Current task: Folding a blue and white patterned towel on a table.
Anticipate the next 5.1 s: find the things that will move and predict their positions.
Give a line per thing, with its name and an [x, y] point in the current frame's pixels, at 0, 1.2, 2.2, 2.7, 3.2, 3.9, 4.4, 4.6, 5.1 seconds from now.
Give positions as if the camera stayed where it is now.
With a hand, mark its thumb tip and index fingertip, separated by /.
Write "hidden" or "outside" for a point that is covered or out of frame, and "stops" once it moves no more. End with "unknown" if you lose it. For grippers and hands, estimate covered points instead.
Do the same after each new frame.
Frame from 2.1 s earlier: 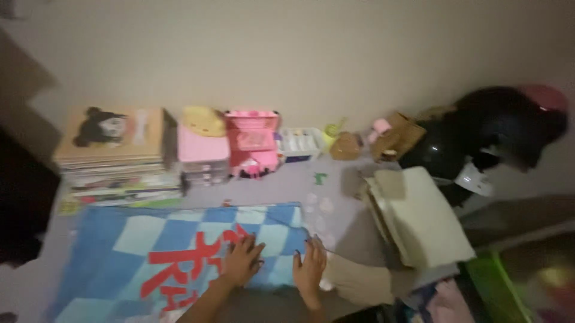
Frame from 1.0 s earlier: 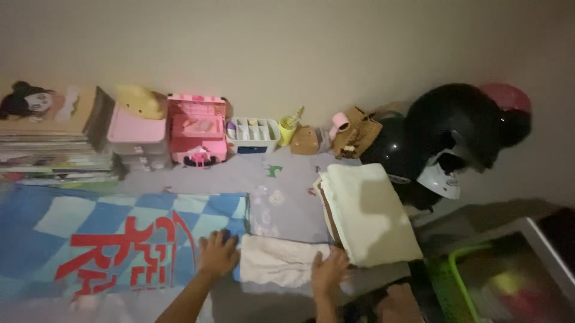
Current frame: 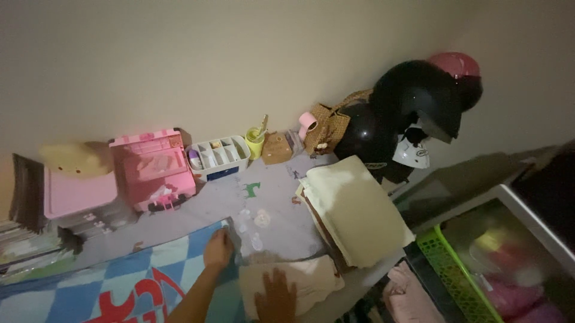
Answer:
blue checkered towel with red lettering: [135, 289] outside outside outside outside outside outside outside outside
left hand: [229, 236]/[226, 230] [132, 319]/[169, 295] outside/[180, 319] outside outside outside outside outside outside
right hand: [255, 296]/[267, 271] outside/[184, 298] [220, 301]/[227, 297] unknown

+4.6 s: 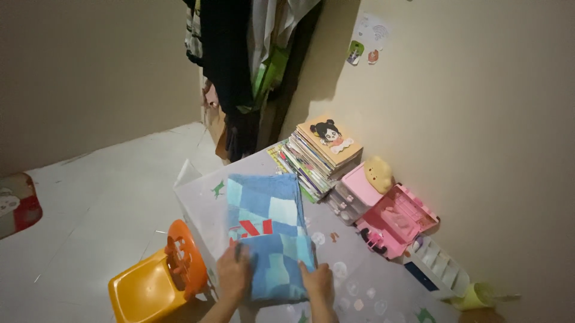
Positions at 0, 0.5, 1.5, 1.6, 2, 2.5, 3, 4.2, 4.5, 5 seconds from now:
blue checkered towel with red lettering: [268, 238] [280, 256] [282, 257] [282, 258] [280, 260] [282, 255] [295, 228] [297, 221] [298, 223] [298, 227]
left hand: [242, 260]/[237, 242] [280, 292]/[278, 257] [272, 314]/[281, 264] [272, 316]/[282, 266] [272, 292]/[279, 264] [240, 259]/[256, 255] [259, 203]/[267, 227] [297, 214]/[305, 196] [300, 222]/[306, 206] [291, 206]/[268, 195]
right hand: [299, 260]/[319, 265] [291, 307]/[296, 299] [319, 263]/[330, 267] [318, 260]/[330, 256] [291, 289]/[292, 273] [312, 317]/[303, 284] [312, 258]/[321, 251] [308, 217]/[328, 207] [299, 221]/[318, 211] [323, 233]/[333, 252]

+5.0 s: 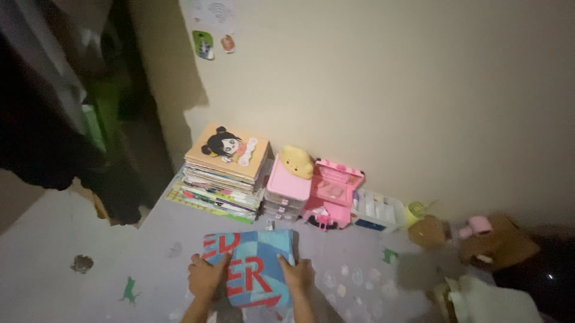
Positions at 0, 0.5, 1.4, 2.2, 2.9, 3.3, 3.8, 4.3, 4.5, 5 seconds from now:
blue checkered towel with red lettering: [250, 267] [292, 315] outside [389, 293] [391, 297] [395, 313] outside outside outside outside
left hand: [230, 253]/[195, 255] [267, 277]/[271, 284] outside [374, 258]/[364, 238] [385, 279]/[384, 258] outside/[373, 315] outside outside outside outside
right hand: [278, 256]/[297, 265] [333, 322]/[326, 320] outside [426, 315]/[437, 306] outside outside outside outside outside outside

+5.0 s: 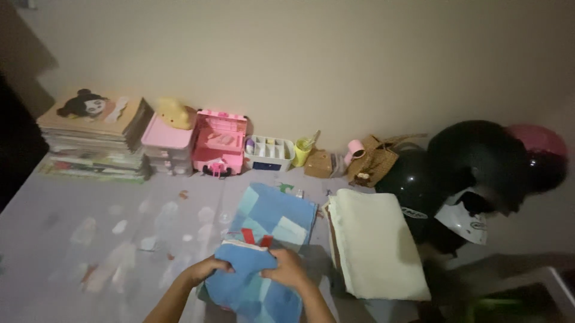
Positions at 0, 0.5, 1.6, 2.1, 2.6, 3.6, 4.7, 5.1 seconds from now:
blue checkered towel with red lettering: [265, 251] [258, 210] [263, 211] [264, 222] [384, 204] [419, 244] [429, 222] [432, 230]
left hand: [231, 272]/[240, 254] [236, 198]/[248, 206] [237, 221]/[227, 200] [243, 224]/[238, 220] [331, 218]/[327, 204] [356, 240]/[342, 229] [397, 237]/[396, 217] [398, 244]/[402, 223]
right hand: [263, 277]/[264, 261] [278, 205]/[292, 184] [274, 243]/[288, 233] [284, 241]/[295, 231] [407, 213]/[406, 212] [414, 242]/[420, 246] [394, 233]/[400, 222] [401, 258]/[409, 248]

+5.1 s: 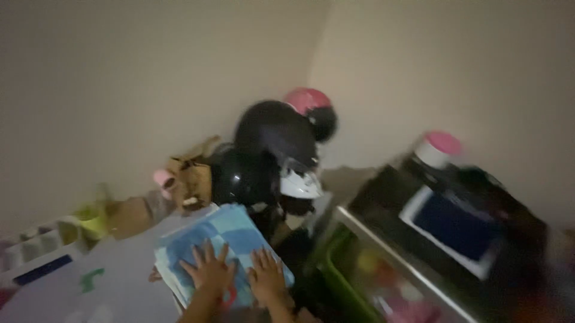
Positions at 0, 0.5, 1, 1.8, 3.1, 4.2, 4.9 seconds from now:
blue checkered towel with red lettering: [220, 256] [234, 299] [234, 299] [234, 299] hidden hidden hidden
left hand: [237, 259]/[227, 239] outside/[300, 306] outside outside unknown
right hand: [251, 265]/[256, 248] outside outside unknown

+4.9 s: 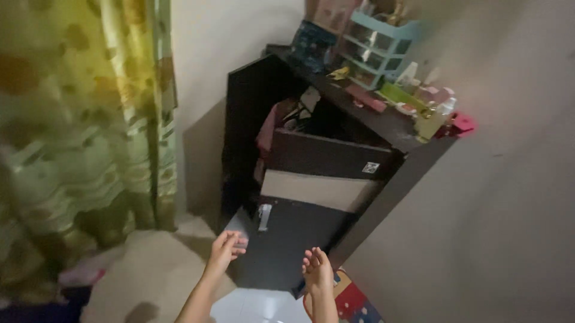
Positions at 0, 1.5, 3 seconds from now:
dark cabinet door with beige stripe: [310, 215] [338, 224] [354, 236]
left hand: [236, 234]/[241, 236] [292, 222]/[299, 233] [303, 241]/[307, 250]
right hand: [320, 247]/[314, 248] [322, 245]/[337, 244] [359, 266]/[366, 272]

